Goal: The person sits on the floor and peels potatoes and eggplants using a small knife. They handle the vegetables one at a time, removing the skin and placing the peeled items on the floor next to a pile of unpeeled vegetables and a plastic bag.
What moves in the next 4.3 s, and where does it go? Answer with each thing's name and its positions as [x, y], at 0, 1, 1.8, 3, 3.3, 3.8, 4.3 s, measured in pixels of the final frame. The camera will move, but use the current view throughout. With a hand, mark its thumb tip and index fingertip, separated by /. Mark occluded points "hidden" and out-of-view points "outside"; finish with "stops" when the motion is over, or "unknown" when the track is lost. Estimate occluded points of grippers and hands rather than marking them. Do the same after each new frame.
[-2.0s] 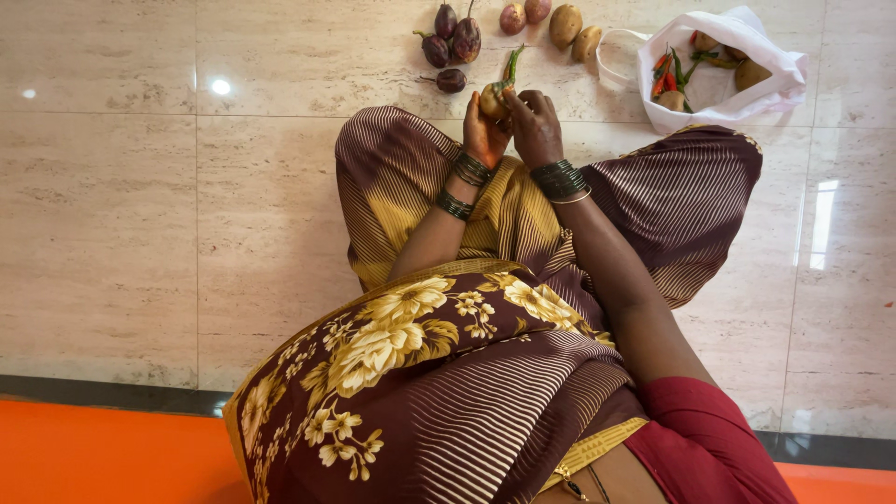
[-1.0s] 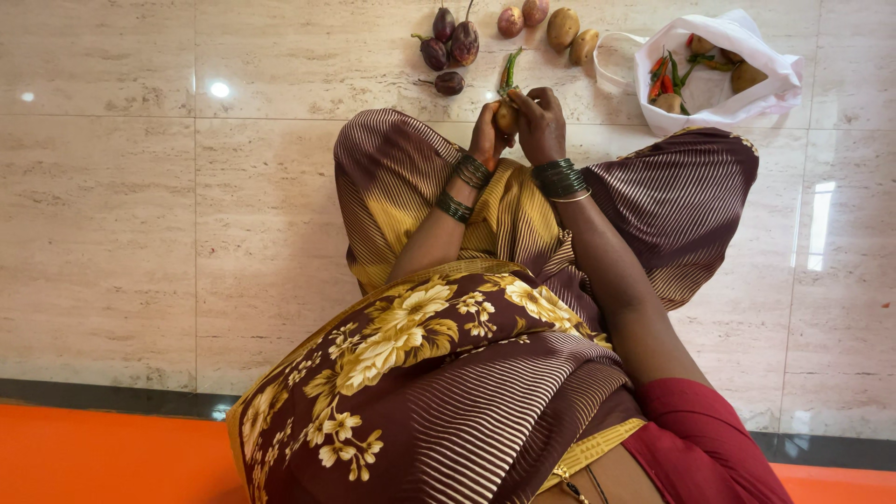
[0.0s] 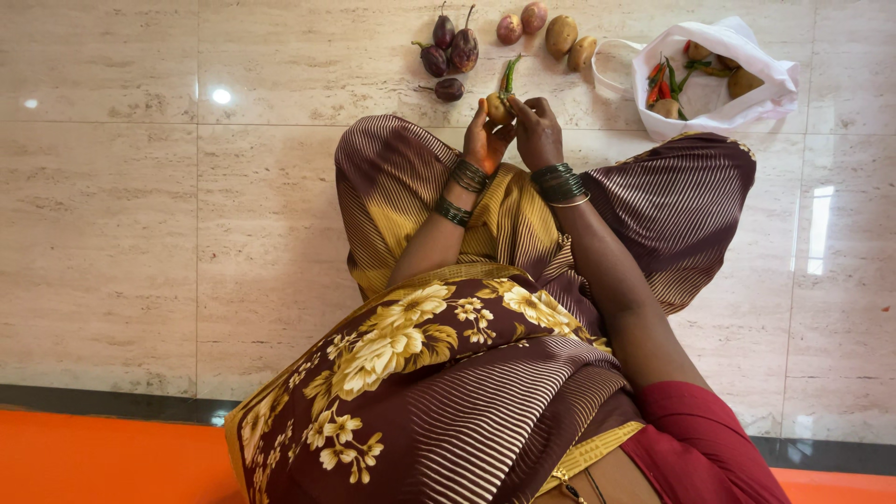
left hand: [479, 98]/[502, 99] [508, 107]/[496, 105] [496, 109]/[504, 108] [501, 108]/[499, 100] [502, 112]/[510, 107] [497, 111]/[510, 109] [485, 103]/[506, 104]

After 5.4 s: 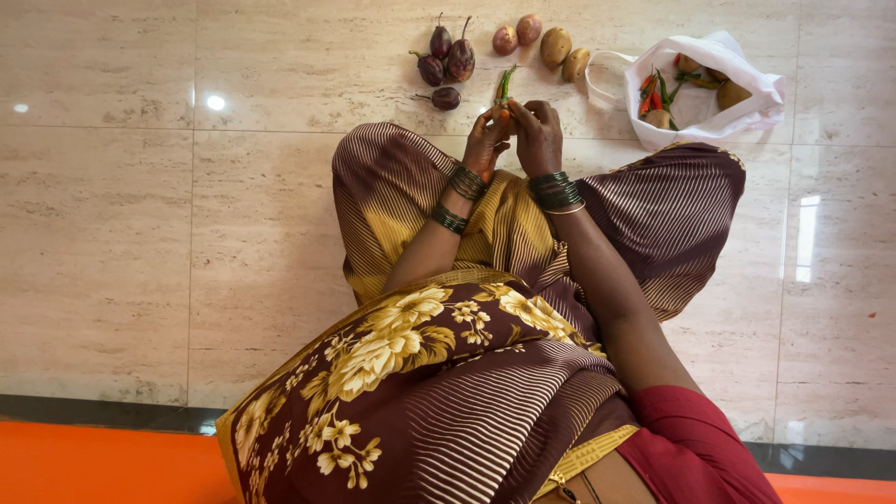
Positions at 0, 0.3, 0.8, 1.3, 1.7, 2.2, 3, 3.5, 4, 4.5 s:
left hand: [504, 112]/[504, 107] [502, 114]/[508, 106] [510, 116]/[505, 103] [502, 114]/[497, 101] [518, 124]/[506, 105] [514, 117]/[511, 114] [503, 113]/[513, 112] [508, 116]/[516, 114] [510, 118]/[515, 116] [495, 111]/[505, 108]

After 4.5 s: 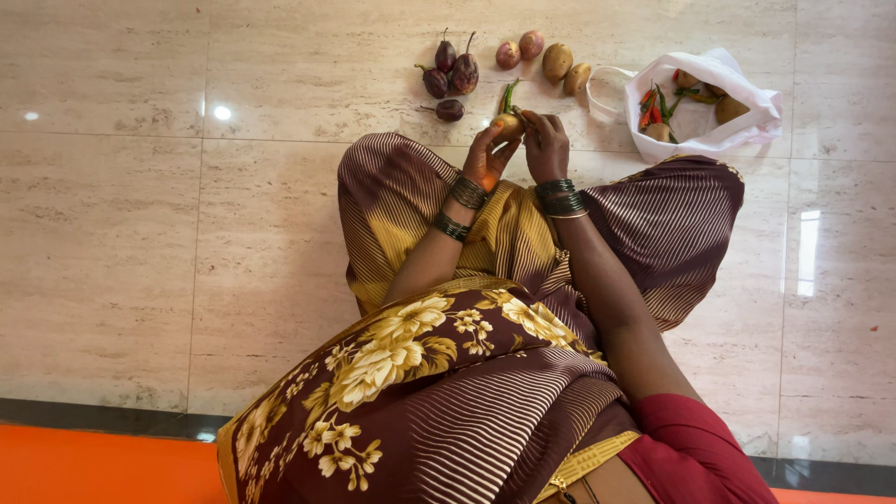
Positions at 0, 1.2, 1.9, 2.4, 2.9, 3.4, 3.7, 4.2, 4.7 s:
small green chili: [518, 115] [504, 126] [505, 126] [519, 118] [516, 123] [503, 116] [519, 115] [504, 118] [497, 122]
right hand: [529, 128]/[525, 112] [523, 133]/[515, 120] [522, 133]/[515, 121] [532, 127]/[528, 116] [535, 127]/[527, 117] [519, 135]/[512, 118] [531, 129]/[525, 114] [521, 133]/[514, 116] [515, 135]/[508, 120]

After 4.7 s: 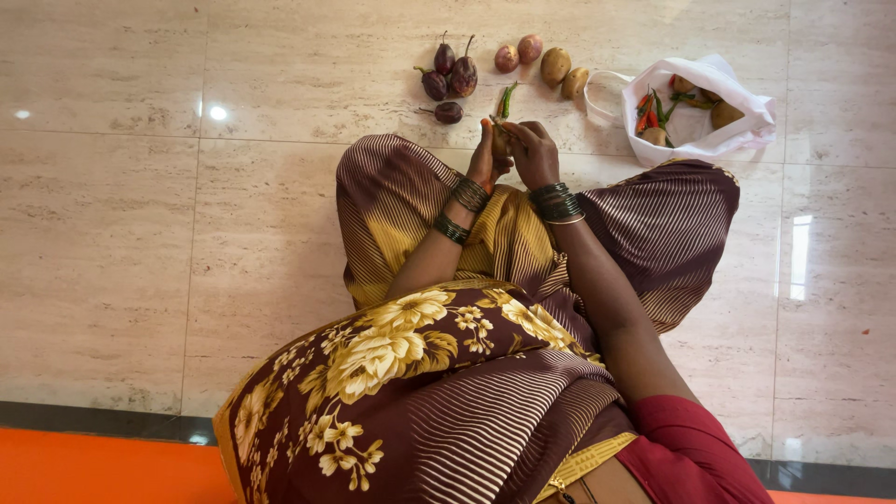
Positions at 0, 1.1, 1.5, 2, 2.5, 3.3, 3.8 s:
brown potato: [503, 141] [511, 134] [518, 137] [509, 132] [502, 128] [558, 100] [591, 51]
small green chili: [497, 125] [512, 116] [518, 115] [508, 116] [511, 120] [565, 79] [588, 31]
left hand: [482, 119]/[510, 137] [497, 128]/[514, 121] [508, 139]/[517, 120] [498, 124]/[516, 134] [488, 122]/[509, 129] [528, 151]/[525, 130] [524, 163]/[527, 147]
right hand: [515, 138]/[508, 124] [522, 137]/[516, 122] [533, 133]/[526, 119] [522, 132]/[517, 118] [521, 135]/[518, 117] [561, 90]/[569, 76] [593, 42]/[599, 25]

